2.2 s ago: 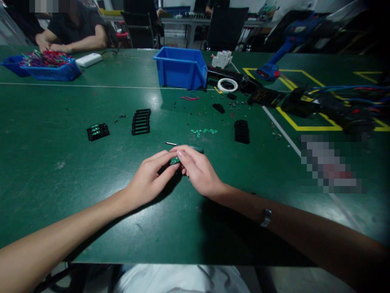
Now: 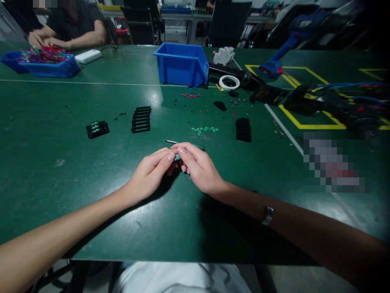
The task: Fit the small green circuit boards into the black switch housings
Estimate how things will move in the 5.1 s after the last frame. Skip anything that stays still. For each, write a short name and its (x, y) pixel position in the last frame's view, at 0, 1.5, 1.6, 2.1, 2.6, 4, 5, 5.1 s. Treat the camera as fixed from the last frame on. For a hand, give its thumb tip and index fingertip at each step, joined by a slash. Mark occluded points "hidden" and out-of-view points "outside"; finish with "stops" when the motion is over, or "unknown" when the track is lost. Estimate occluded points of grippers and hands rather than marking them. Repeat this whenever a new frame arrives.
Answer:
black switch housing with green circuit board: (177, 157) (178, 159) (178, 159) (177, 160) (180, 163) (176, 170) stops
left hand: (177, 156)/(179, 171) (176, 158)/(182, 168) (176, 158)/(180, 171) (175, 159)/(186, 166) (175, 163)/(189, 159) (177, 175)/(191, 167) (170, 169)/(190, 165) (170, 169)/(189, 165)
right hand: (180, 149)/(171, 153) (180, 150)/(170, 151) (180, 150)/(169, 151) (178, 157)/(169, 151) (177, 167)/(165, 152) (178, 177)/(160, 155) (184, 171)/(163, 154) (184, 171)/(163, 155)

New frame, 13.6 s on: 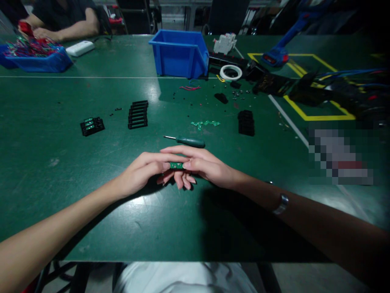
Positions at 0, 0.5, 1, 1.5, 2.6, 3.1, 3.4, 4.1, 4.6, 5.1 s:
left hand: (173, 165)/(197, 161) (173, 165)/(194, 160) (173, 165)/(192, 162) (173, 166)/(193, 161) (177, 158)/(191, 175) (177, 160)/(191, 174) (176, 160)/(189, 172) (174, 160)/(187, 169) (180, 170)/(193, 161) (177, 172)/(190, 161)
right hand: (181, 165)/(161, 152) (182, 165)/(161, 151) (182, 165)/(161, 151) (182, 166)/(161, 152) (177, 158)/(162, 151) stops

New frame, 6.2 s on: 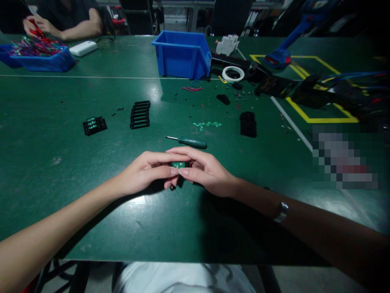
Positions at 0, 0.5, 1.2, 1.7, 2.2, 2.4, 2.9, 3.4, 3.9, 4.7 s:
black switch housing with green circuit board: (179, 165) (178, 165) (178, 165) (178, 166) (177, 168) (177, 167) (178, 161) (179, 160) (180, 158) (181, 141)
left hand: (179, 172)/(192, 159) (179, 171)/(192, 159) (179, 172)/(192, 160) (178, 172)/(192, 160) (177, 173)/(192, 162) (178, 173)/(193, 161) (181, 166)/(193, 153) (181, 166)/(191, 155) (177, 156)/(191, 153) (180, 134)/(190, 144)
right hand: (178, 172)/(166, 154) (179, 170)/(164, 153) (179, 170)/(164, 154) (178, 173)/(164, 154) (178, 172)/(163, 156) (178, 170)/(162, 155) (184, 155)/(171, 144) (184, 155)/(171, 144) (184, 153)/(171, 142) (185, 138)/(172, 130)

